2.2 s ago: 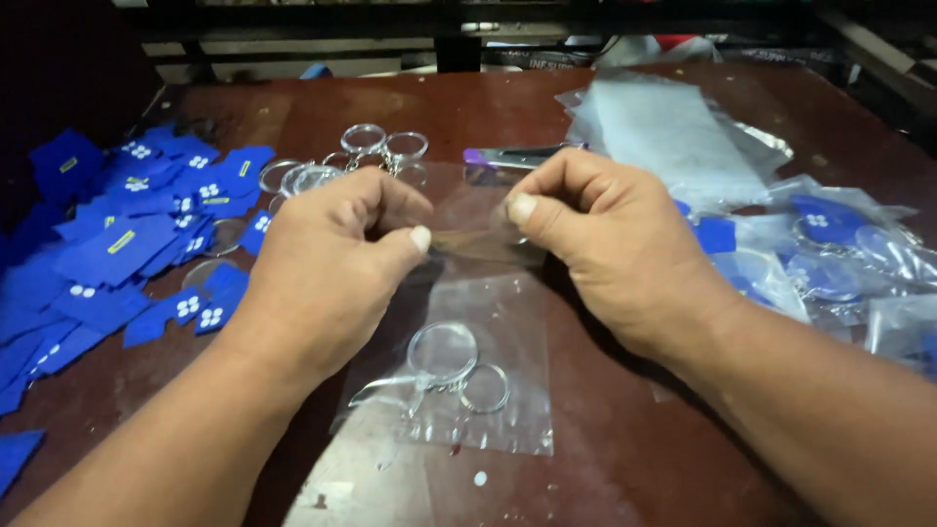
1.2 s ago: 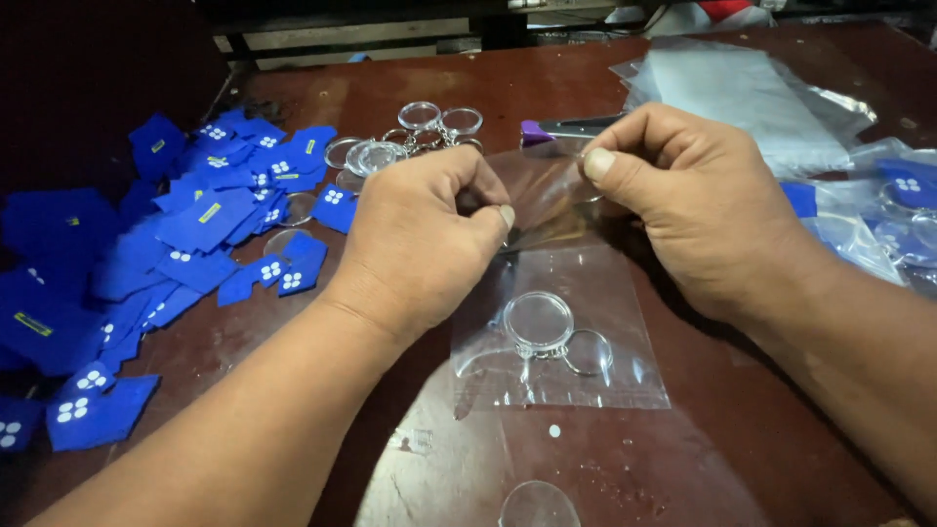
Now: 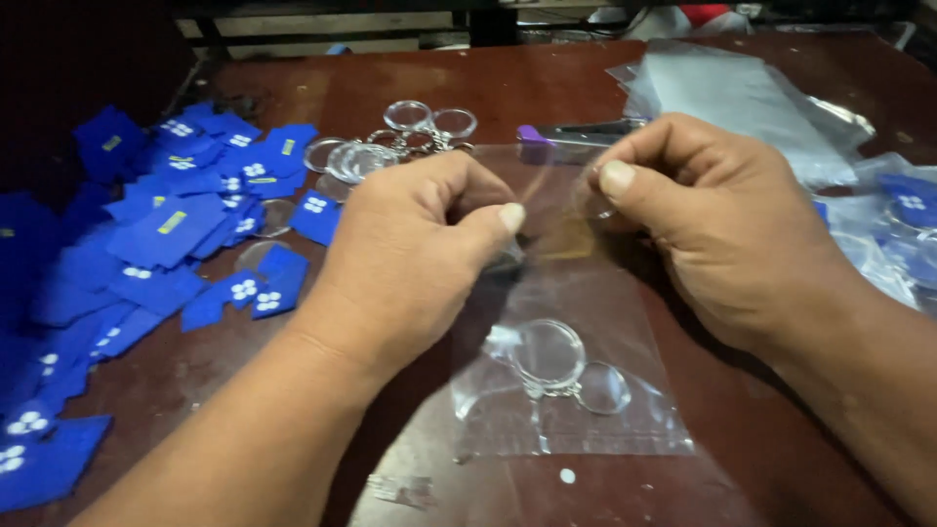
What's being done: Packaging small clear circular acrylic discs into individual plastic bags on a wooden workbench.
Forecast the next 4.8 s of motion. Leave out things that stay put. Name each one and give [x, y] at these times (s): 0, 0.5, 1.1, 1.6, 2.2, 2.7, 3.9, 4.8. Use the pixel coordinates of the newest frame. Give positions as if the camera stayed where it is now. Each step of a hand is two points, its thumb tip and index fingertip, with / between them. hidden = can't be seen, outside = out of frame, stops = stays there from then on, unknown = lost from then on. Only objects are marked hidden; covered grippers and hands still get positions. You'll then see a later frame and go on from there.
clear plastic bag containing a keychain: [564, 305] [539, 300] [538, 297] [538, 297] [532, 295] [530, 299] [521, 292] [528, 305]
clear acrylic disc: [600, 190] [602, 190] [601, 192] [603, 192] [634, 125] [556, 136] [556, 162] [578, 145]
left hand: [506, 216]/[513, 228] [476, 188]/[483, 209] [472, 189]/[481, 205] [475, 189]/[483, 200] [465, 189]/[480, 191] [470, 181]/[473, 195] [474, 177]/[479, 189] [486, 194]/[493, 203]
right hand: [600, 174]/[606, 191] [605, 171]/[607, 180] [604, 179]/[606, 191] [608, 172]/[604, 182] [646, 120]/[659, 114] [562, 123]/[557, 134] [564, 148]/[569, 158] [585, 125]/[589, 141]

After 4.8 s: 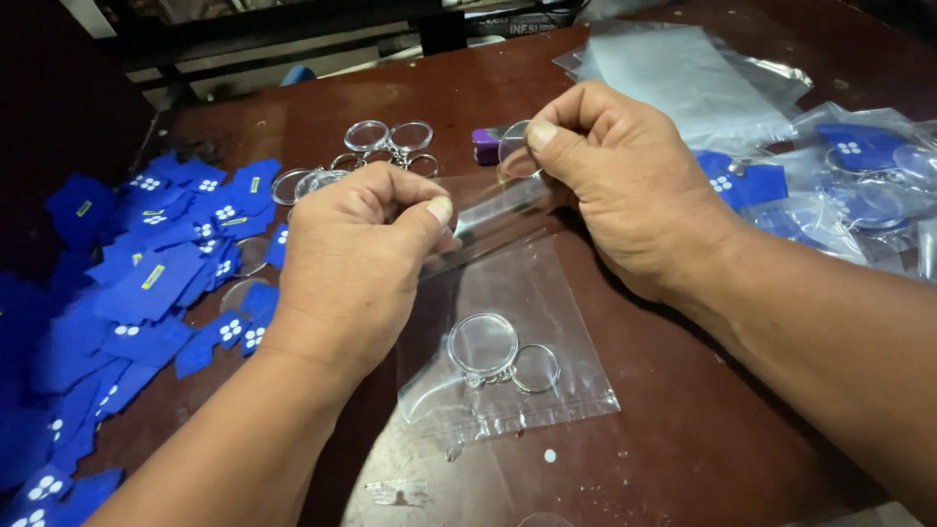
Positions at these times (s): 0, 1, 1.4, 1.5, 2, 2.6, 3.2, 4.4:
clear acrylic disc: [521, 149] [516, 161] [515, 159] [522, 148] [519, 153] [490, 111] [481, 140] [468, 138]
left hand: [442, 209]/[450, 217] [433, 210]/[439, 213] [436, 207]/[443, 217] [436, 209]/[444, 217] [433, 211]/[443, 223] [424, 205]/[435, 209] [416, 197]/[426, 200] [406, 184]/[416, 202]
right hand: [525, 130]/[530, 145] [518, 139]/[528, 160] [521, 139]/[528, 156] [529, 129]/[533, 147] [528, 133]/[534, 151] [498, 87]/[509, 106] [485, 117]/[496, 130] [464, 112]/[486, 127]

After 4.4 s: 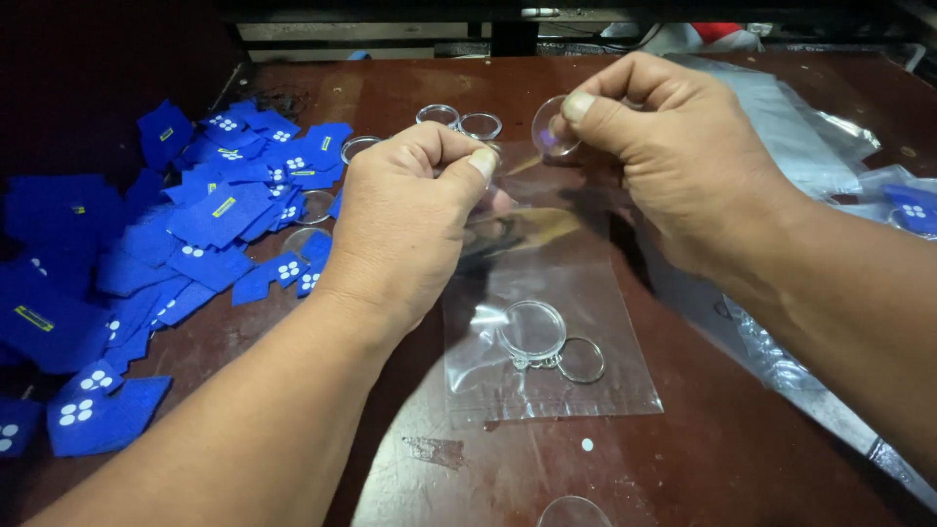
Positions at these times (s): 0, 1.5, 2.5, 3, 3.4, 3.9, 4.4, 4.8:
clear acrylic disc: [556, 126] [546, 134] [602, 315] [603, 309] [627, 176] [572, 129] [561, 158] [557, 144]
right hand: [557, 101]/[577, 117] [549, 112]/[565, 127] [596, 330]/[576, 291] [599, 323]/[603, 293] [631, 178]/[620, 161] [576, 113]/[580, 118] [562, 144]/[569, 141] [556, 126]/[568, 136]

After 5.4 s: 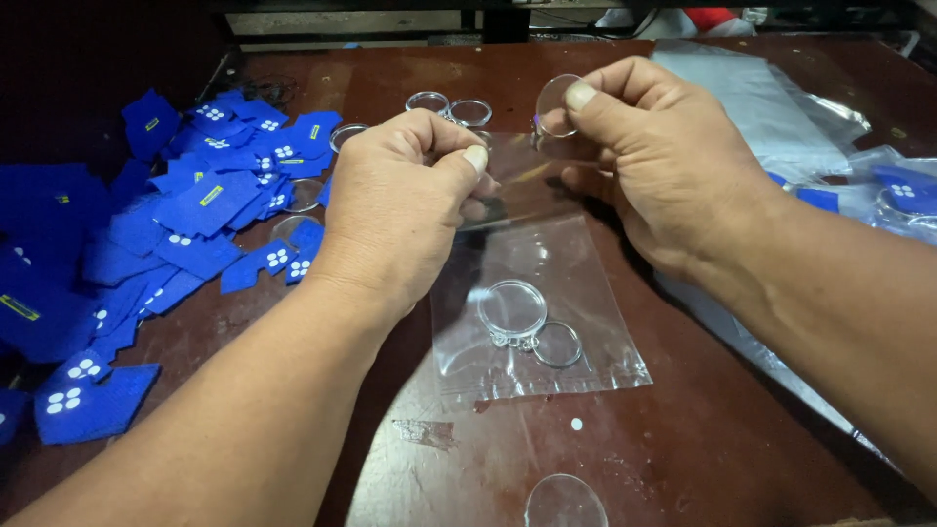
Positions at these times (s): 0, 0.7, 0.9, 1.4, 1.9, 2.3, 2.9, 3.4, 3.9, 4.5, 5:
clear plastic bag containing a keychain: [533, 269] [532, 269] [533, 268] [533, 269] [533, 272] [531, 273] [530, 278] [530, 276] [531, 274] [558, 250] [555, 260]
clear acrylic disc: [561, 107] [550, 126] [558, 107] [553, 124] [547, 116] [540, 140] [540, 132] [539, 122] [539, 138] [565, 96] [550, 143]
left hand: [478, 157]/[480, 168] [478, 159]/[487, 162] [480, 160]/[487, 165] [482, 155]/[486, 161] [479, 157]/[484, 166] [479, 154]/[484, 165] [480, 155]/[483, 170] [483, 151]/[481, 167] [482, 157]/[485, 161] [502, 146]/[503, 149] [499, 140]/[497, 157]
right hand: [566, 89]/[575, 103] [552, 106]/[562, 126] [558, 93]/[572, 108] [555, 108]/[565, 111] [548, 118]/[566, 115] [540, 137]/[553, 125] [548, 129]/[561, 118] [545, 120]/[560, 112] [539, 135]/[560, 126] [560, 100]/[578, 88] [546, 142]/[559, 130]

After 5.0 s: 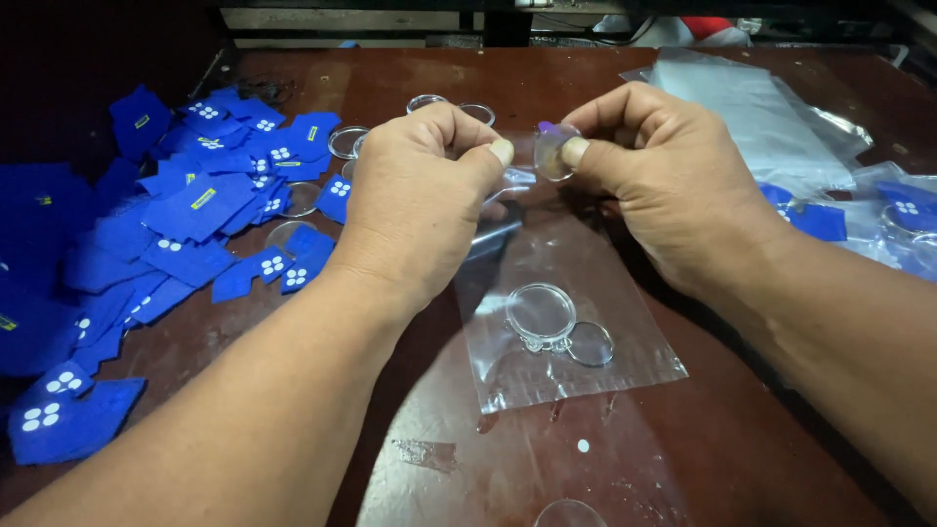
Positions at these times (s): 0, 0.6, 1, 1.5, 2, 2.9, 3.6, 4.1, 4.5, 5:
clear acrylic disc: [556, 152] [596, 245] [596, 245] [595, 249] [631, 109] [601, 109] [585, 124] [586, 134] [590, 122] [569, 134]
left hand: [505, 149]/[503, 167] [494, 147]/[494, 164] [491, 150]/[492, 168] [486, 153]/[490, 166] [492, 158]/[497, 162] [498, 164]/[505, 166] [499, 164]/[505, 166] [497, 167]/[503, 167] stops
right hand: [553, 151]/[566, 139] [552, 161]/[552, 143] [589, 218]/[576, 198] [590, 265]/[586, 236] [626, 104]/[651, 108] [606, 79]/[617, 118] [585, 124]/[606, 127] [586, 135]/[592, 122] [596, 110]/[610, 116] [563, 134]/[583, 127]

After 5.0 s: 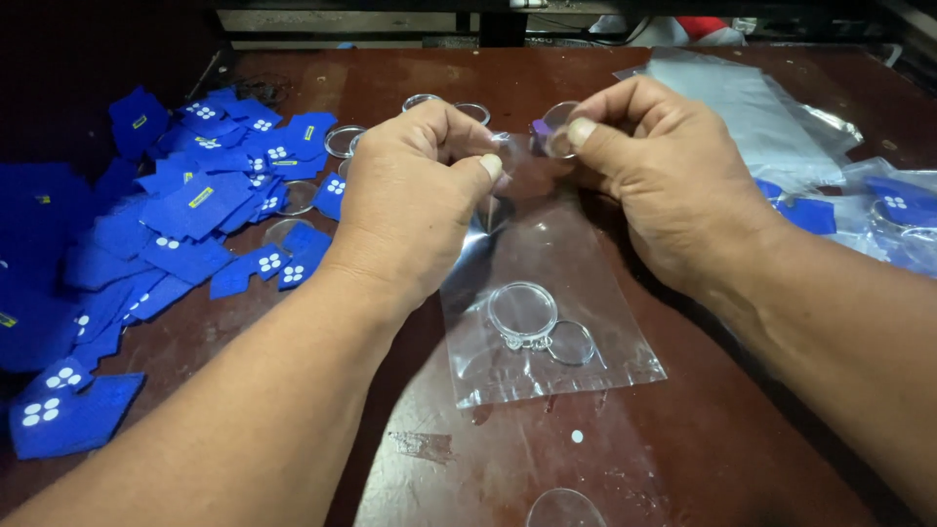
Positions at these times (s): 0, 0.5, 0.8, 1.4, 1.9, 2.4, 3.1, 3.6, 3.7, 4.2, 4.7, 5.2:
clear acrylic disc: [562, 130] [564, 131] [574, 113] [565, 117] [558, 121] [535, 158] [549, 140] [566, 125] [581, 107] [537, 160] [559, 130] [552, 153]
left hand: [486, 167]/[496, 154] [495, 167]/[495, 159] [497, 168]/[493, 160] [505, 168]/[500, 159] [502, 168]/[502, 165] [499, 166]/[500, 166] [501, 166]/[499, 175] [505, 169]/[497, 179] [508, 173]/[497, 180] [500, 167]/[494, 172] stops
right hand: [556, 130]/[576, 123] [556, 132]/[574, 120] [575, 106]/[591, 105] [560, 104]/[576, 119] [565, 107]/[579, 122] [542, 147]/[558, 156] [557, 116]/[570, 138] [580, 105]/[590, 125] [593, 96]/[599, 112] [543, 137]/[558, 155] [568, 116]/[575, 133] [560, 134]/[570, 149]

